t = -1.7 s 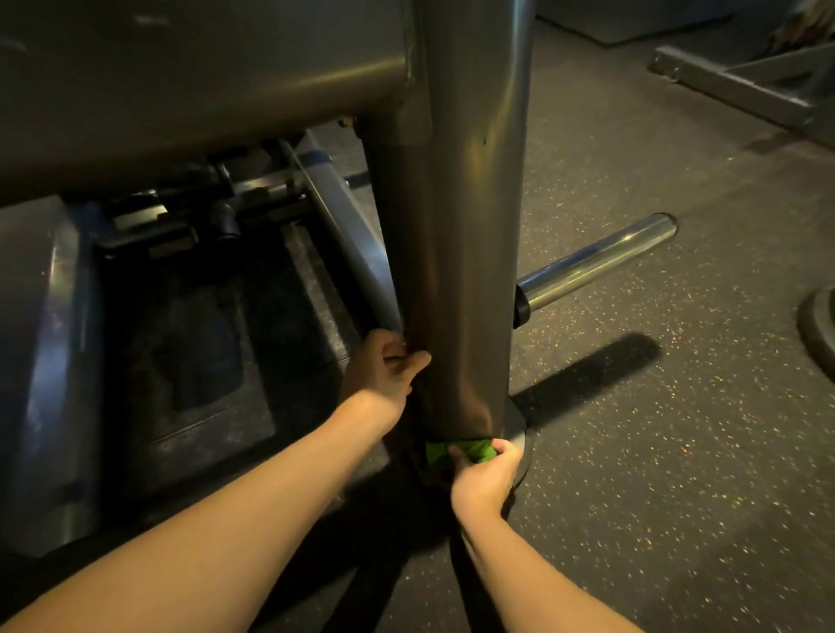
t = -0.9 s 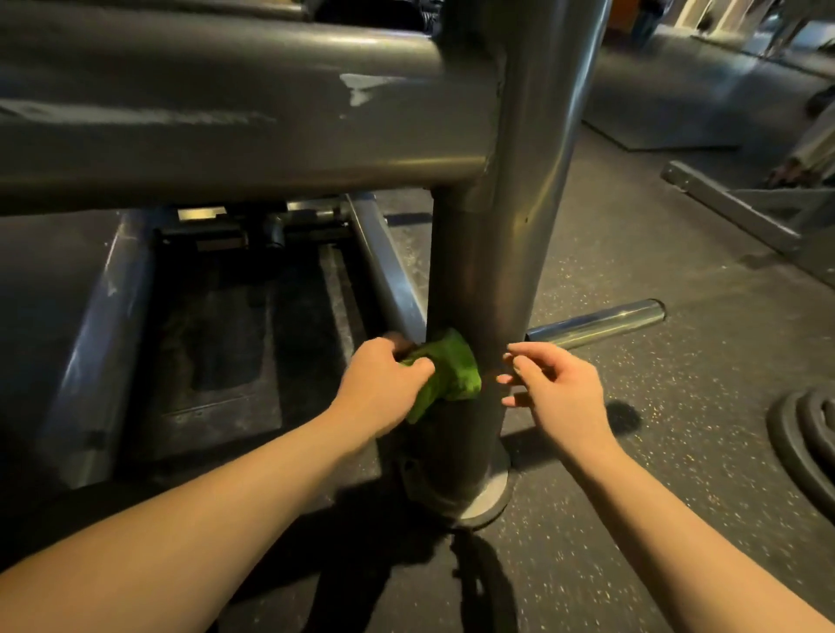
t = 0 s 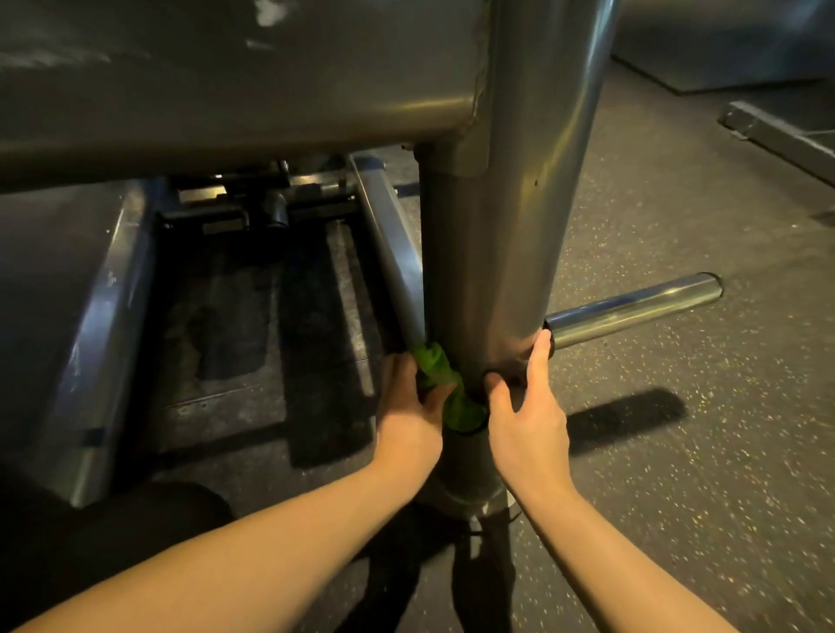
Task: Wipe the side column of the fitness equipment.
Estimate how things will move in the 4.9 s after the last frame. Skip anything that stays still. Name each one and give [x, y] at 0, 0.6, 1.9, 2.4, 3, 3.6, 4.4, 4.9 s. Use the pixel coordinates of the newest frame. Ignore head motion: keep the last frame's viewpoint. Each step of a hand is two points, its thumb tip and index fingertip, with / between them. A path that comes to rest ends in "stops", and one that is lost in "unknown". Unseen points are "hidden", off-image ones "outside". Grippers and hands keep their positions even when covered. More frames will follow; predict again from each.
green cleaning cloth: [446, 384] [433, 457] hidden hidden hidden hidden hidden hidden
left hand: [449, 387]/[438, 366] [429, 429]/[433, 436] unknown
right hand: [494, 374]/[557, 325] [474, 399]/[552, 336] unknown

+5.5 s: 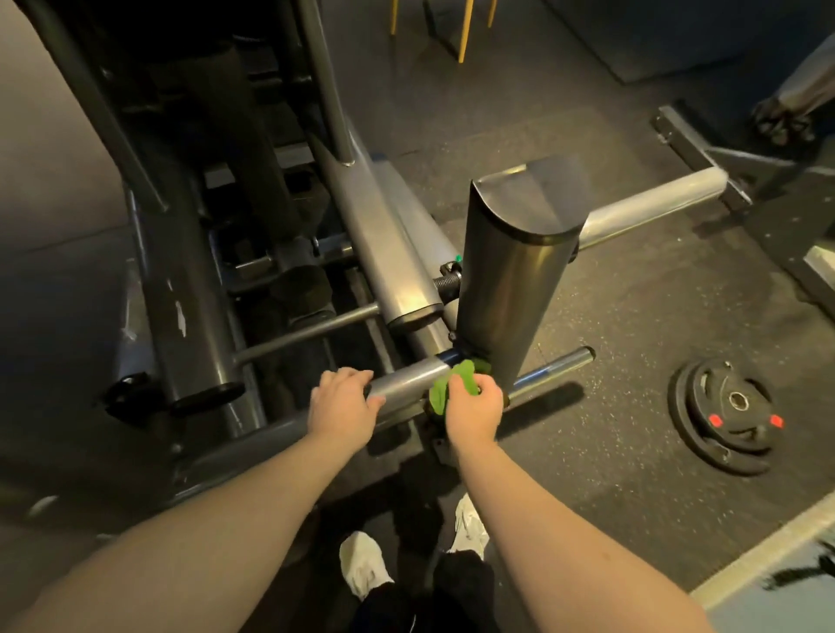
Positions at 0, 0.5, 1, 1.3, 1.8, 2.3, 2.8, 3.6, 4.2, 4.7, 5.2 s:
green cleaning cloth: [451, 384] [417, 401] [416, 410] [459, 389] [389, 376] [411, 365] [364, 385] [361, 389] [347, 406] [430, 370] [431, 377]
left hand: [380, 389]/[371, 364] [378, 393]/[377, 375] [380, 392]/[378, 372] [381, 396]/[377, 375] [332, 408]/[329, 396] [288, 429]/[278, 410] [286, 435]/[280, 417] [286, 431]/[288, 408] [310, 440]/[293, 425] [357, 413]/[340, 391] [349, 416]/[338, 391]
right hand: [458, 376]/[457, 384] [416, 401]/[427, 398] [417, 414]/[425, 409] [462, 387]/[468, 384] [405, 400]/[392, 380] [428, 387]/[412, 366] [377, 396]/[359, 381] [372, 394]/[357, 386] [347, 413]/[339, 401] [440, 373]/[430, 367] [434, 378]/[430, 369]

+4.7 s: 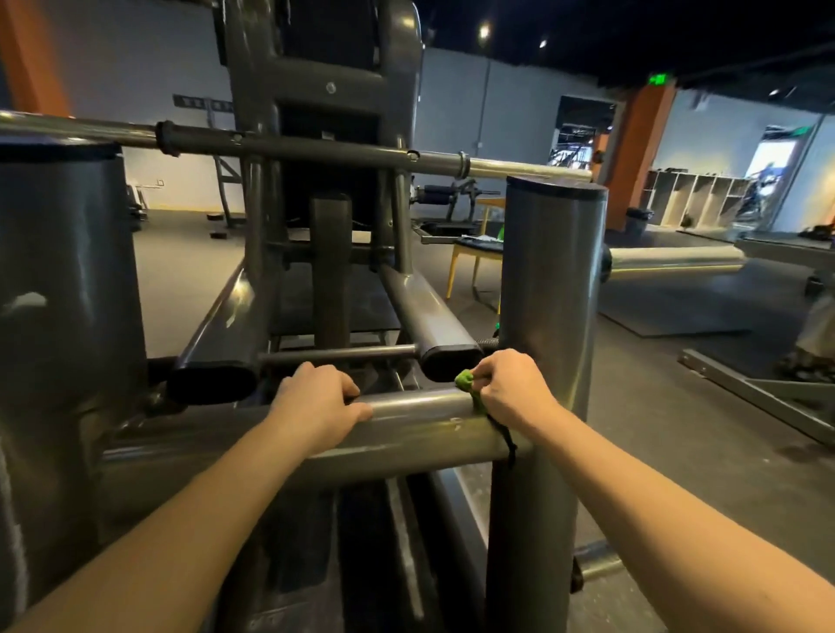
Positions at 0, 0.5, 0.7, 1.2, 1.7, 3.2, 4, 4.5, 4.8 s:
green cleaning cloth: [467, 384] [467, 390] [378, 395] [384, 397] [348, 403] [254, 455] [153, 479] [152, 476] [144, 487]
left hand: [373, 404]/[359, 389] [364, 399]/[358, 382] [357, 401]/[358, 382] [277, 409]/[274, 388] [203, 430]/[203, 406] [111, 474]/[102, 450] [100, 485]/[94, 456] stops
right hand: [479, 386]/[468, 384] [471, 387]/[467, 382] [388, 395]/[383, 388] [393, 396]/[388, 394] [369, 431]/[354, 417] [280, 485]/[257, 479] [185, 522]/[157, 502] [187, 522]/[160, 499] [177, 534]/[153, 512]

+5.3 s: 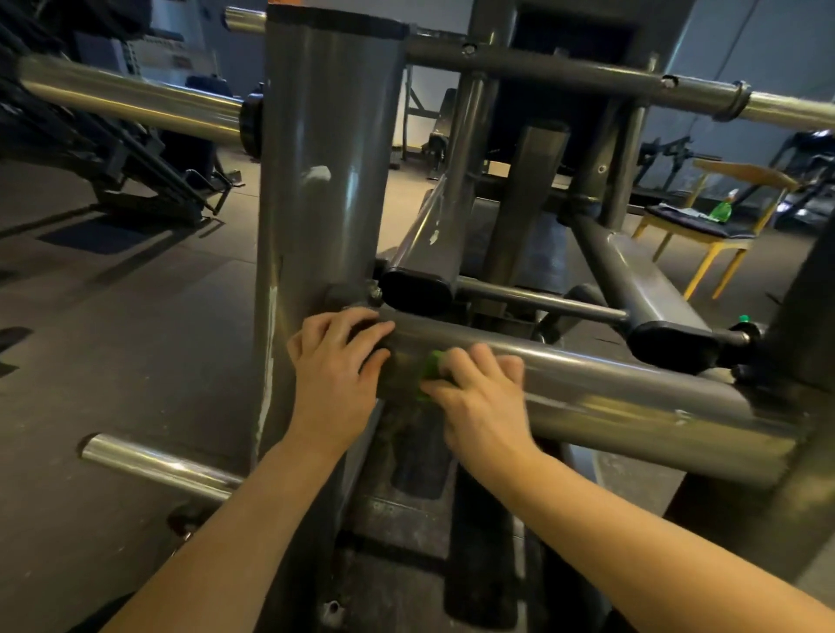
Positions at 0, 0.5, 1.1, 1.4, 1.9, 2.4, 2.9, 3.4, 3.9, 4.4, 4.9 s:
green cleaning cloth: [434, 368] [491, 372] [485, 370] [471, 329] [452, 359] [477, 364] [492, 374] [489, 381] [486, 377] [567, 410] [650, 420]
left hand: [380, 352]/[383, 325] [433, 355]/[425, 324] [430, 356]/[423, 326] [431, 356]/[423, 326] [430, 355]/[422, 325] [432, 356]/[423, 327] [458, 360]/[461, 342] [461, 365]/[462, 344] [461, 366]/[461, 345] [516, 377]/[521, 354] [609, 386]/[609, 354]
right hand: [441, 412]/[429, 387] [492, 402]/[483, 393] [488, 394]/[480, 385] [475, 349]/[468, 339] [456, 387]/[443, 372] [484, 394]/[472, 379] [499, 402]/[492, 396] [493, 408]/[490, 401] [495, 403]/[486, 395] [569, 430]/[567, 421] [645, 441]/[644, 419]

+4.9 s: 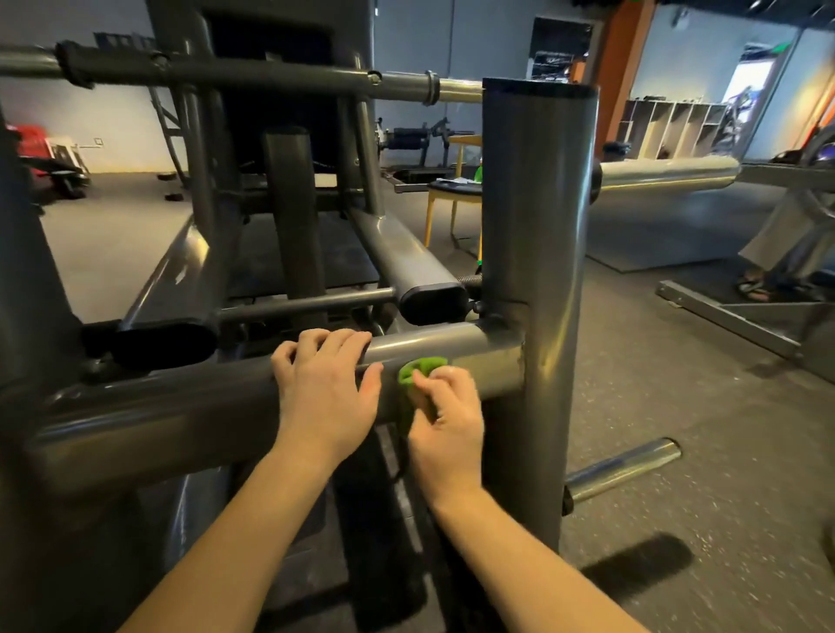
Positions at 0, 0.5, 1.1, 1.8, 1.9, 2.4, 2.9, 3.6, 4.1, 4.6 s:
green cleaning cloth: [419, 377] [410, 390] [476, 369] [441, 372] [486, 370] [508, 370] [507, 354] [309, 338] [266, 384] [93, 370]
left hand: [375, 363]/[369, 335] [375, 359]/[369, 330] [377, 359]/[370, 332] [374, 362]/[370, 333] [376, 363]/[371, 334] [376, 365]/[372, 335] [377, 366]/[372, 338] [197, 401]/[190, 375] [82, 472]/[67, 427] [31, 456]/outside
right hand: [421, 396]/[413, 379] [417, 385]/[411, 372] [493, 353]/[487, 342] [450, 365]/[440, 344] [500, 355]/[495, 336] [520, 368]/[518, 354] [519, 359]/[517, 342] [319, 358]/[302, 340] [310, 424]/[250, 384] [108, 488]/[65, 424]

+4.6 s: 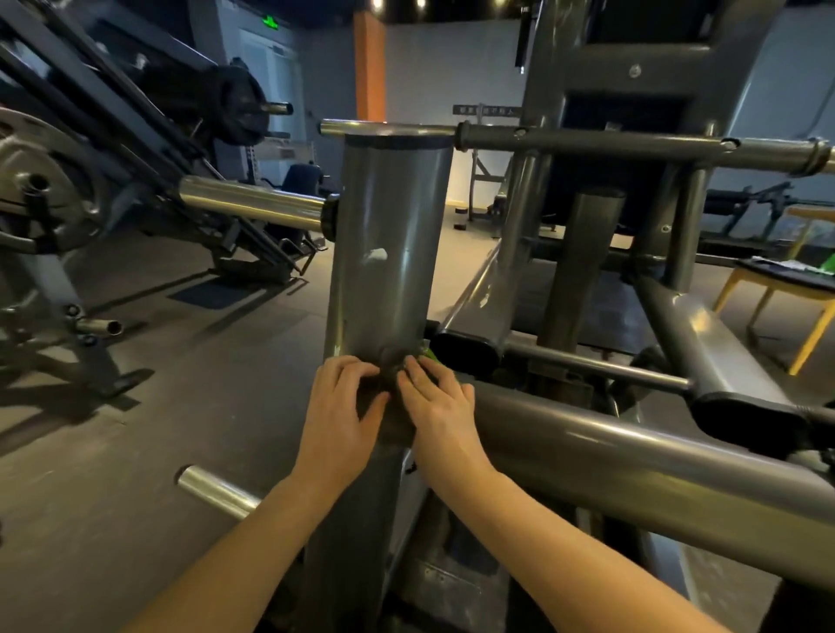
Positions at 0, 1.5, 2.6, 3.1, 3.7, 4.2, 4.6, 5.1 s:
green cleaning cloth: [425, 355] [441, 148] [381, 216] [377, 190] [379, 275] [383, 285] [385, 256] [385, 288]
left hand: [384, 398]/[378, 372] [360, 287]/[342, 254] [348, 336]/[335, 305] [348, 354]/[334, 313] [341, 355]/[328, 310] [343, 357]/[329, 311] [343, 364]/[334, 315] [343, 357]/[328, 310]
right hand: [404, 442]/[400, 384] [435, 166]/[431, 150] [376, 226]/[371, 213] [374, 197]/[373, 187] [376, 287]/[369, 277] [379, 297]/[371, 284] [378, 270]/[375, 259] [379, 299]/[371, 286]

